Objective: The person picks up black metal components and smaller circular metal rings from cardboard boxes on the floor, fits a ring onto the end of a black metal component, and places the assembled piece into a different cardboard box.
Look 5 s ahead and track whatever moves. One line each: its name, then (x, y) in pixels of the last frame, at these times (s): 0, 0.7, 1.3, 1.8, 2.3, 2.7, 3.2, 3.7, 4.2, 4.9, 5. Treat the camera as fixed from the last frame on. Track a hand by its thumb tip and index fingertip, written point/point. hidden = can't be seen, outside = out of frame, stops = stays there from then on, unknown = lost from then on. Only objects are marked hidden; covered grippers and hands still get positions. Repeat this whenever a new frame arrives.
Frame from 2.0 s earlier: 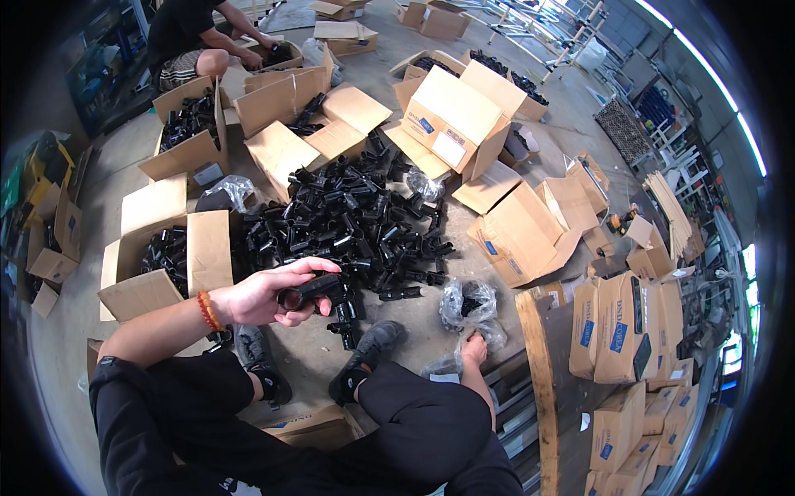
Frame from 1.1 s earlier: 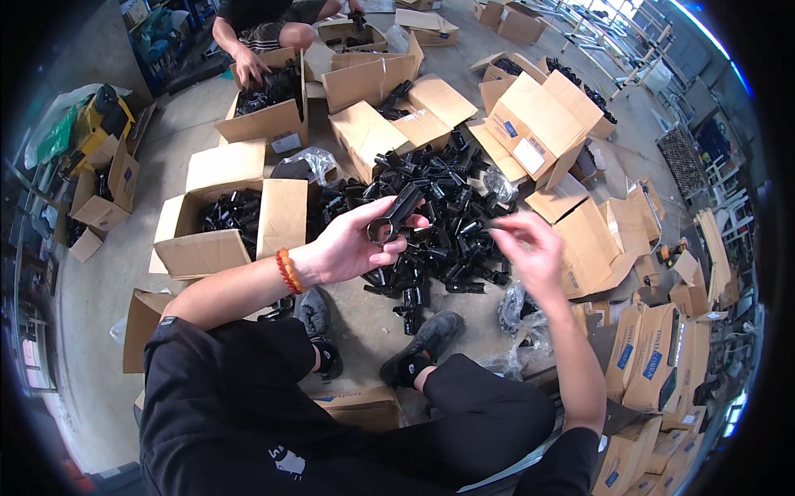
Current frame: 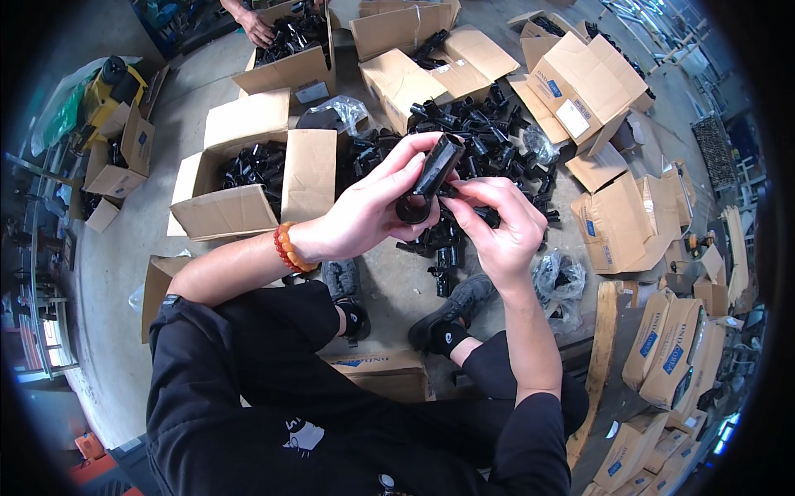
right hand: (453, 200)/(463, 184) (451, 192)/(458, 183) (454, 195)/(444, 197) (452, 195)/(450, 182) (455, 187)/(453, 175) (443, 195)/(455, 179) (462, 184)/(454, 190) (456, 189)/(456, 183) (458, 190)/(454, 184) (447, 194)/(452, 176) (450, 196)/(446, 189)

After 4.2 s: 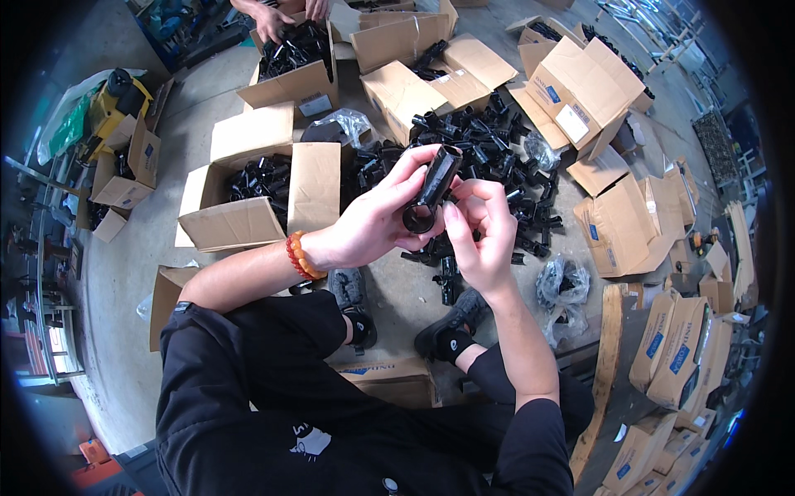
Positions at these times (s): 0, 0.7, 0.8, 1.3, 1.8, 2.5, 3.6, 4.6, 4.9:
black metal pipe joint: (432, 188) (432, 190) (429, 188) (430, 190) (430, 192) (434, 197) (429, 207) stops
left hand: (418, 168)/(444, 153) (418, 171)/(443, 156) (417, 168)/(443, 153) (418, 170)/(443, 157) (418, 171)/(445, 157) (449, 202)/(465, 177) (438, 203)/(457, 204) (434, 209)/(453, 197) (432, 209)/(459, 184)
right hand: (457, 200)/(453, 194) (446, 204)/(451, 186) (449, 205)/(446, 198) (451, 202)/(452, 195) (454, 206)/(461, 195) (425, 235)/(461, 166) (430, 248)/(450, 172) (450, 221)/(460, 207) (447, 220)/(458, 202)

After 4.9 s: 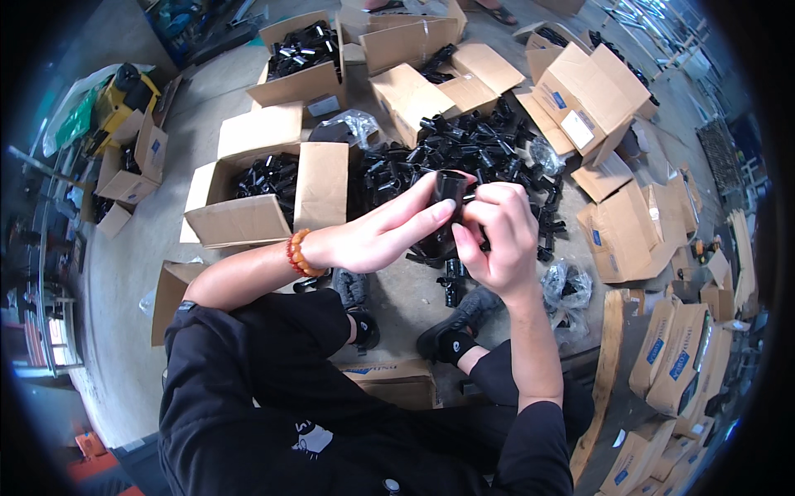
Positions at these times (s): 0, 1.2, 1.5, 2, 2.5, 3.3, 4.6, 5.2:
cardboard box of stacked joint halves: (170, 295) (170, 295) (170, 295) (170, 295) (170, 295) (175, 355) (232, 325) (234, 320)
left hand: (447, 210)/(472, 188) (219, 148)/(205, 150) (248, 198)/(238, 182) (266, 294)/(268, 268) (204, 314)/(207, 328) (230, 321)/(226, 302) (236, 327)/(232, 323) (236, 318)/(231, 314)
right hand: (460, 221)/(472, 205) (395, 249)/(398, 245) (388, 246)/(389, 241) (392, 262)/(393, 257) (397, 261)/(397, 256) (319, 272)/(308, 265) (249, 252)/(250, 239) (254, 291)/(255, 278)

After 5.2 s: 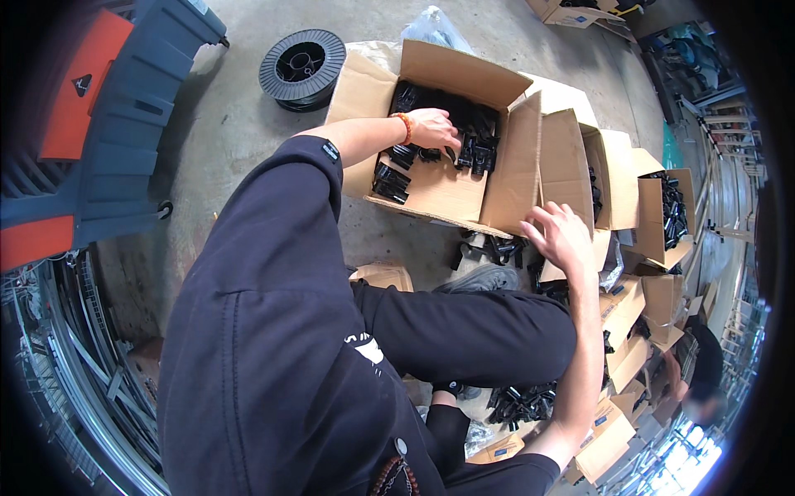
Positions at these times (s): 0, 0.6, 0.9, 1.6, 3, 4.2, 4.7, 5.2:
black metal joint half: hidden hidden hidden hidden (623, 303) (556, 418) (549, 410) (564, 431)
black metal joint half: hidden hidden hidden hidden (639, 321) hidden (548, 390) (572, 426)
cardboard box of stacked joint halves: (441, 149) (564, 240) stops
left hand: (443, 150)/(448, 144) (428, 155)/(442, 146) (431, 161)/(444, 151) (464, 138)/(460, 131) (666, 331)/(655, 331) (578, 400)/(575, 395) (563, 393)/(574, 377) (562, 424)/(586, 420)
right hand: (522, 229)/(527, 219) (520, 256)/(531, 231) (522, 253)/(533, 231) (522, 253)/(534, 232) (617, 326)/(615, 309) (553, 419)/(559, 414) (547, 418)/(552, 409) (557, 429)/(565, 429)

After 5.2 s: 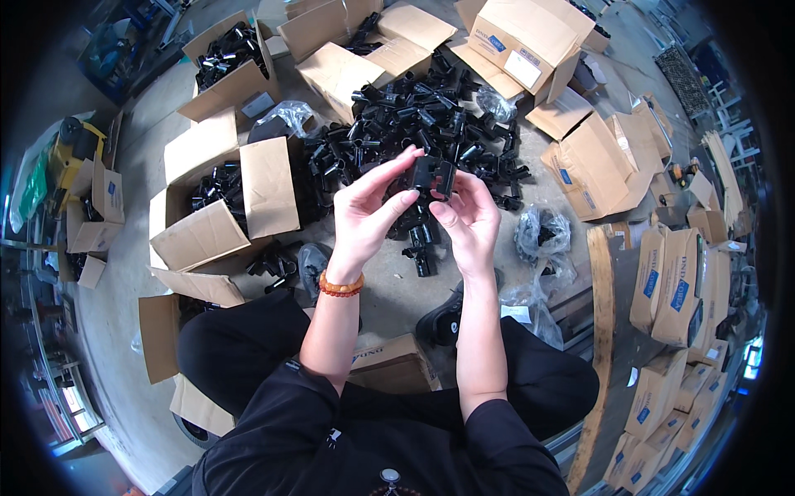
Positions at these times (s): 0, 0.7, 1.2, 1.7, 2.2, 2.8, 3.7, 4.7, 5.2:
black metal joint half: (442, 177) (442, 191) (444, 193) (437, 194) (431, 200) (410, 210) (405, 197) (414, 220) (410, 222)
black metal joint half: (422, 175) (427, 189) (428, 193) (425, 194) (419, 199) (400, 210) (398, 195) (409, 223) (405, 226)
left hand: (417, 200)/(407, 149) (425, 218)/(422, 167) (423, 220)/(418, 170) (422, 219)/(419, 170) (415, 224)/(416, 169) (415, 236)/(417, 189) (405, 212)/(403, 173) (345, 203)/(383, 165) (341, 207)/(380, 167)
right hand: (431, 204)/(444, 172) (426, 217)/(436, 179) (426, 219)/(434, 183) (422, 221)/(430, 184) (415, 226)/(419, 193) (408, 234)/(414, 202) (554, 229)/(554, 231) (537, 235)/(539, 234) (544, 230)/(549, 230)

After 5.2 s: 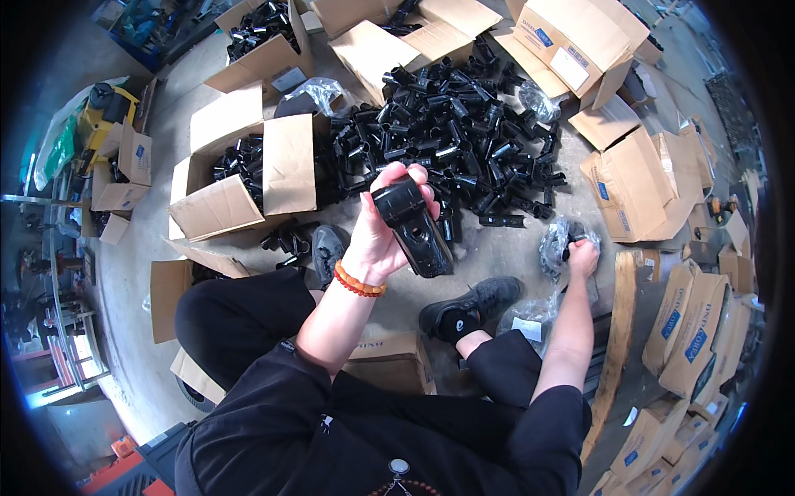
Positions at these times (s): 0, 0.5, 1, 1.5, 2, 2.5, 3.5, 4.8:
black metal joint half: (414, 226) (425, 200) (413, 200) (399, 183) (409, 185) (423, 172) (491, 199) (475, 188)
black metal joint half: (407, 229) (419, 205) (408, 205) (394, 188) (404, 191) (417, 173) (487, 201) (469, 191)
small black bolt: hidden (503, 165) (409, 192) hidden hidden hidden hidden hidden
left hand: (338, 200)/(387, 161) (364, 167)/(395, 137) (352, 169)/(387, 141) (350, 160)/(370, 131) (396, 206)/(416, 148) (403, 158)/(418, 169) (482, 199)/(487, 204) (463, 185)/(472, 197)
right hand: (574, 244)/(579, 246) (528, 165)/(531, 143) (427, 211)/(425, 186) (407, 216)/(406, 174) (457, 193)/(429, 160) (493, 160)/(482, 153) (560, 287)/(565, 287) (566, 277)/(570, 284)

